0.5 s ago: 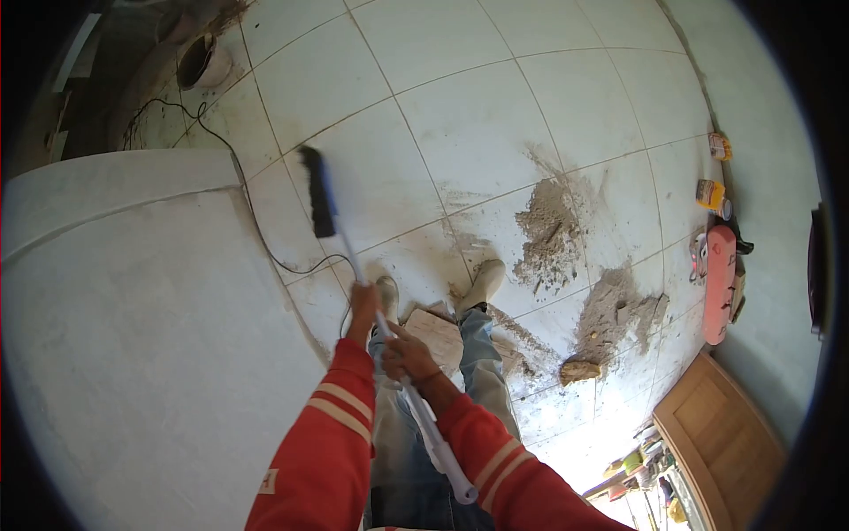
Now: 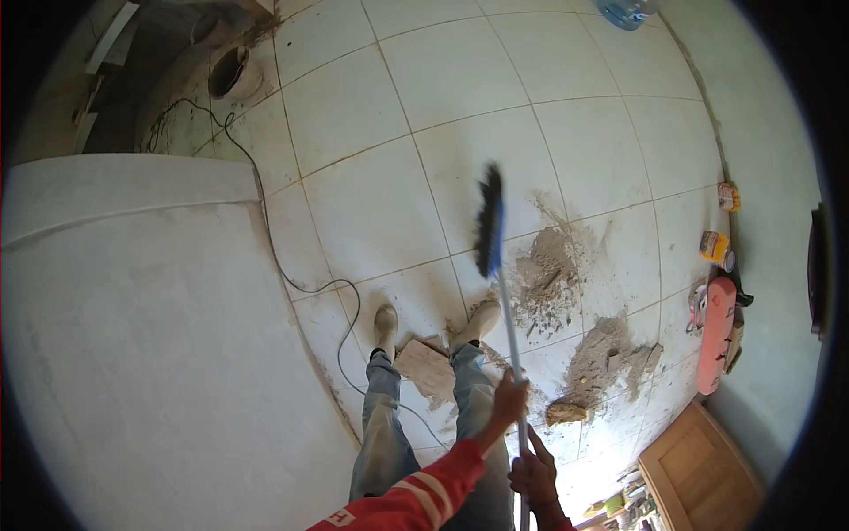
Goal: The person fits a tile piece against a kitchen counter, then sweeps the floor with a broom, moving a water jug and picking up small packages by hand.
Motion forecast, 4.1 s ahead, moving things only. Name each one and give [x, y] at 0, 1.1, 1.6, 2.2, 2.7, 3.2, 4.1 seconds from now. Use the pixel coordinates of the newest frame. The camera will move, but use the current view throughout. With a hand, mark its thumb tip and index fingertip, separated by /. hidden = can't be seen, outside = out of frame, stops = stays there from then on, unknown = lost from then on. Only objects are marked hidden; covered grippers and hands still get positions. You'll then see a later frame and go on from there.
blue broom with black bristles and grey handle: [509, 327] [550, 202] [522, 40] [577, 26] outside outside outside
left hand: [528, 380]/[524, 376] [401, 393]/[396, 390] [360, 280]/[363, 283] [402, 219]/[404, 221] [567, 183]/[517, 166] [548, 108]/[528, 114] [539, 67]/[532, 79]
right hand: [525, 452]/[526, 428] [602, 349]/[608, 322] [580, 89]/[577, 82] [654, 80]/[646, 73] [572, 8]/outside [641, 6]/[636, 2] [649, 2]/outside

